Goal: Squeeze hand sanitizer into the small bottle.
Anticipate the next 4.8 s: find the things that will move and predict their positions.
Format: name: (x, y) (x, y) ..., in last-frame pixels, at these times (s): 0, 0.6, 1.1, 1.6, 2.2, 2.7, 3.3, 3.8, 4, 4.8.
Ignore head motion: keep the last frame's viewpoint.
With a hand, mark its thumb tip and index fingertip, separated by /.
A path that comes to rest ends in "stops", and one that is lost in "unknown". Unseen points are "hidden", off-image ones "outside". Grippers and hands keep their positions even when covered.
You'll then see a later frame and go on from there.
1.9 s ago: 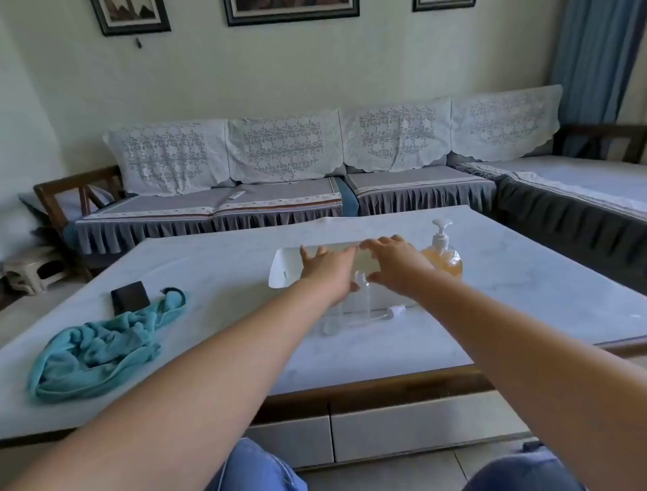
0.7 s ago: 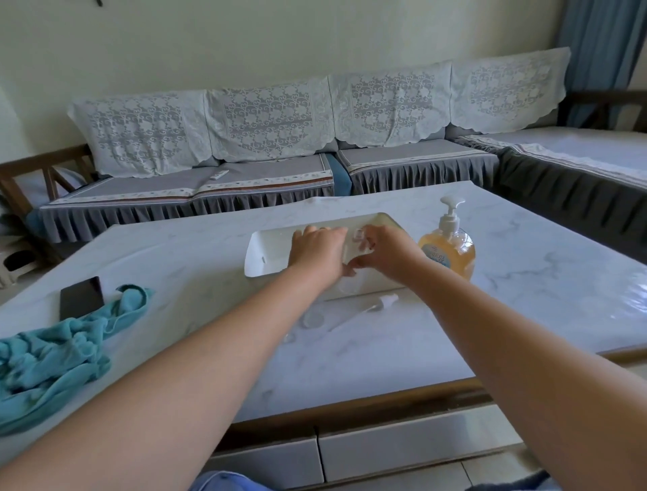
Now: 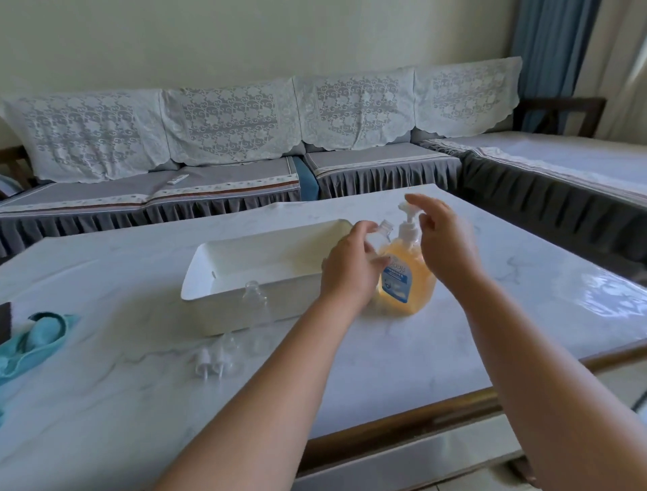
left hand: (388, 255)/(378, 228) (395, 243)/(380, 218) (385, 241)/(371, 210) (388, 240)/(373, 213) (386, 237)/(372, 209) (384, 238)/(371, 211) (381, 243)/(372, 216) (383, 238)/(372, 210) (383, 244)/(373, 216) (381, 244)/(372, 216)
right hand: (428, 218)/(407, 198) (408, 209)/(405, 198) (396, 208)/(389, 200) (410, 212)/(397, 207) (407, 209)/(398, 200) (405, 213)/(394, 205) (408, 221)/(391, 215) (406, 219)/(394, 206) (403, 228)/(393, 216) (405, 244)/(393, 215)

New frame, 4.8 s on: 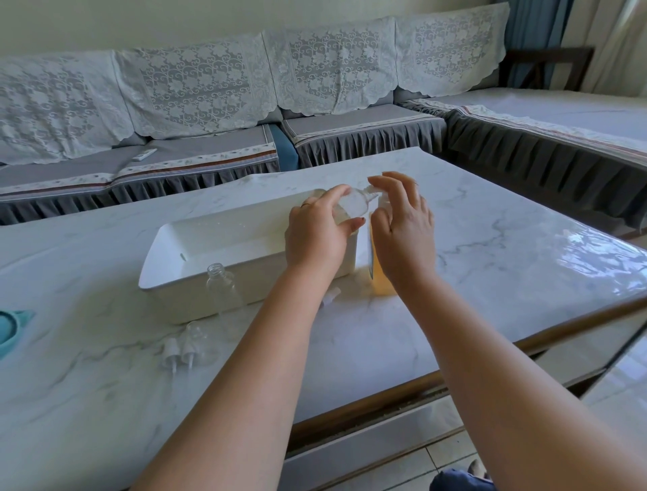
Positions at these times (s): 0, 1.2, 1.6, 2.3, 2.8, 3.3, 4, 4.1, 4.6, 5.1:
left hand: (359, 214)/(347, 183) (358, 206)/(346, 174) (360, 208)/(346, 175) (359, 206)/(346, 175) (359, 212)/(346, 179) (362, 207)/(337, 177) (349, 216)/(332, 192) stops
right hand: (383, 212)/(370, 181) (373, 212)/(375, 163) (372, 212)/(374, 166) (376, 212)/(375, 168) (380, 222)/(373, 176) (379, 212)/(383, 156) (373, 218)/(378, 166) (374, 213)/(385, 153) (382, 209)/(380, 165) (376, 214)/(378, 168)

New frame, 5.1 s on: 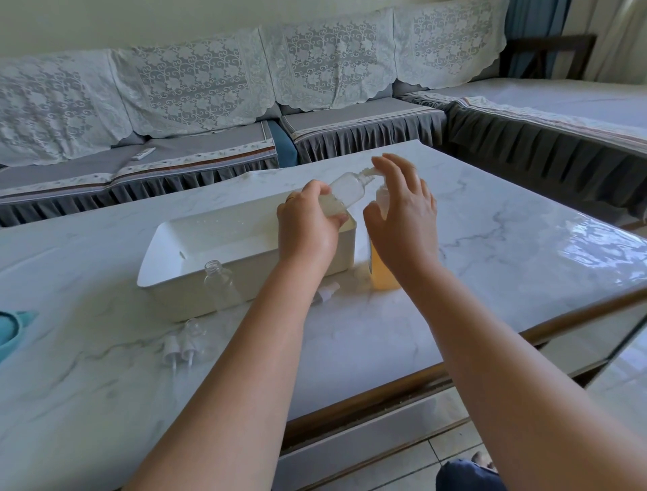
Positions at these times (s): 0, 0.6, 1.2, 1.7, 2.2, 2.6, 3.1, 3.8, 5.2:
right hand: (374, 207)/(375, 161) (372, 222)/(372, 176) (368, 206)/(374, 159) (366, 212)/(373, 169) (368, 205)/(374, 161) (372, 217)/(373, 174) (368, 207)/(373, 162) (365, 210)/(373, 161) (369, 220)/(375, 169)

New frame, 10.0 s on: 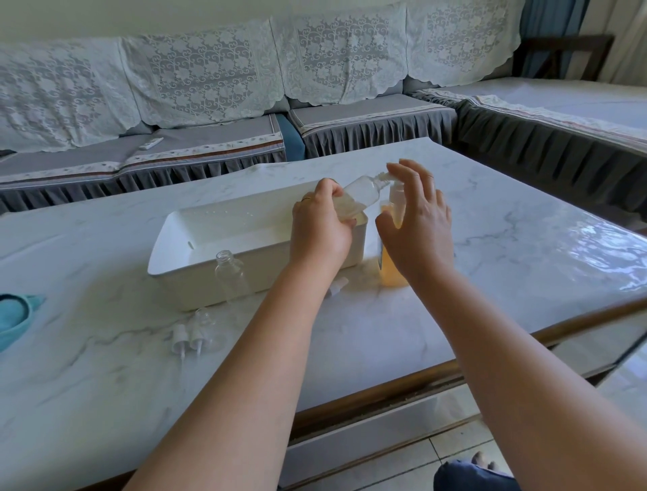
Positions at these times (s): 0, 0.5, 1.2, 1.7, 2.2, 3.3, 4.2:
right hand: (383, 215)/(389, 168) (410, 152)/(397, 144) (404, 157)/(396, 162) (401, 159)/(401, 165) (400, 151)/(391, 171) (403, 149)/(388, 166) (399, 150)/(396, 171)

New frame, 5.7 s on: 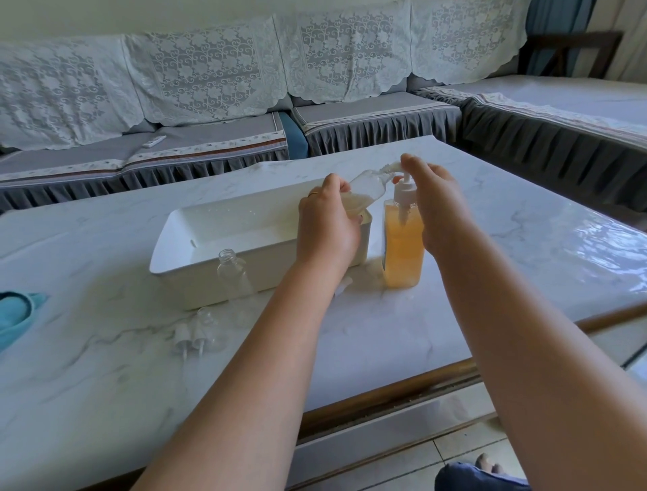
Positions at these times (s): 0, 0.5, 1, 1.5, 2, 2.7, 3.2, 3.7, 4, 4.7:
right hand: (406, 154)/(404, 163) (409, 143)/(399, 165) (402, 158)/(403, 166) (400, 141)/(394, 168) (400, 167)/(402, 171) (399, 144)/(395, 171) (401, 154)/(401, 170) (401, 147)/(400, 168) (399, 163)/(417, 157) (400, 154)/(409, 164)

